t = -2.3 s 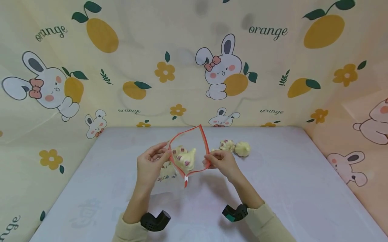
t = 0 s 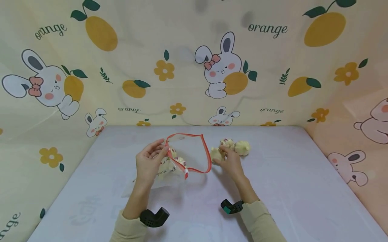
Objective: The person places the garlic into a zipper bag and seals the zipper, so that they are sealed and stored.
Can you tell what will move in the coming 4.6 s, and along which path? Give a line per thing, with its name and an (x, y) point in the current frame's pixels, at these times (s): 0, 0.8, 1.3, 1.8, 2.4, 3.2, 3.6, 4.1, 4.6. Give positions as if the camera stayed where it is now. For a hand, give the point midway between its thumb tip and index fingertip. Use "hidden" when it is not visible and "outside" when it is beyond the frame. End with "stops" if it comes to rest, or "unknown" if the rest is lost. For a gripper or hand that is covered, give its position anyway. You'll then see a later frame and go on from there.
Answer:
pale garlic bulb: (217, 155) (216, 158) (216, 158) (217, 157) (217, 154) (216, 151) (216, 149) (216, 147) (216, 145)
right hand: (220, 153) (219, 157) (220, 157) (221, 157) (222, 154) (220, 150) (220, 149) (221, 147) (221, 145)

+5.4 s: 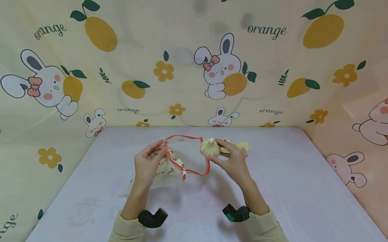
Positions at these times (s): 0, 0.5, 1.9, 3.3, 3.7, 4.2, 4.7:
pale garlic bulb: (210, 149) (202, 155) hidden hidden hidden hidden hidden
right hand: (215, 150) (207, 155) (233, 147) (249, 143) (250, 144) (248, 146) (247, 147)

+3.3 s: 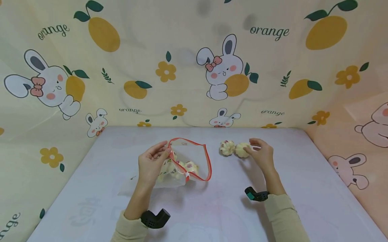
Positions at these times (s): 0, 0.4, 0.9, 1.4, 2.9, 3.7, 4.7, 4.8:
right hand: (251, 144) (251, 145) (249, 147) (249, 148) (251, 145) (249, 144) (244, 146) (243, 146)

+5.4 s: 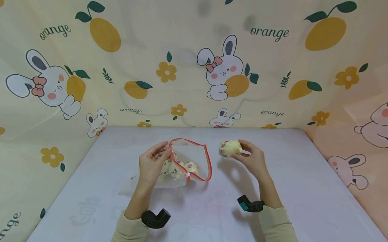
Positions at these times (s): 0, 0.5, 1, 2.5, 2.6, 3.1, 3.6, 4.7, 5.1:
pale garlic bulb: (233, 149) (229, 149) (225, 151) (216, 154) (215, 154) (214, 156) (207, 159) (196, 166) (193, 165)
right hand: (238, 148) (235, 149) (231, 150) (222, 153) (221, 154) (219, 155) (212, 160) (201, 167) (202, 166)

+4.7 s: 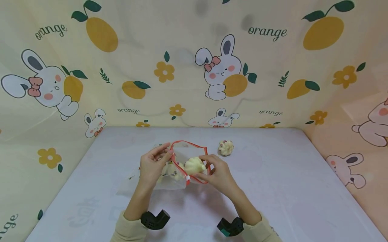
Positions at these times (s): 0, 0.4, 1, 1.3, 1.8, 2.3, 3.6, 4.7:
clear zipper bag with red trim: (175, 171) (175, 171) (175, 171) (174, 171) (173, 169) (173, 169) (174, 162) (172, 163)
pale garlic bulb: (195, 166) (192, 165) (181, 163) (181, 163) (181, 163) (181, 163) hidden hidden
left hand: (174, 147) (175, 147) (175, 147) (174, 147) (172, 146) (171, 146) (163, 142) (163, 142)
right hand: (199, 167) (200, 166) (199, 166) (201, 165) (210, 162) (211, 169) (211, 152) (229, 138)

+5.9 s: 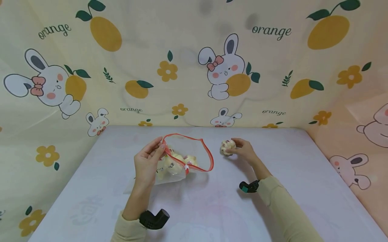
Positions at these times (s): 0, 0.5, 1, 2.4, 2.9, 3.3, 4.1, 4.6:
garlic bulb with purple marks: (228, 148) (228, 148) (229, 147) (225, 142) (222, 143) (220, 145) (215, 152) (212, 156)
right hand: (232, 145) (233, 145) (234, 144) (231, 140) (228, 141) (226, 144) (221, 151) (219, 155)

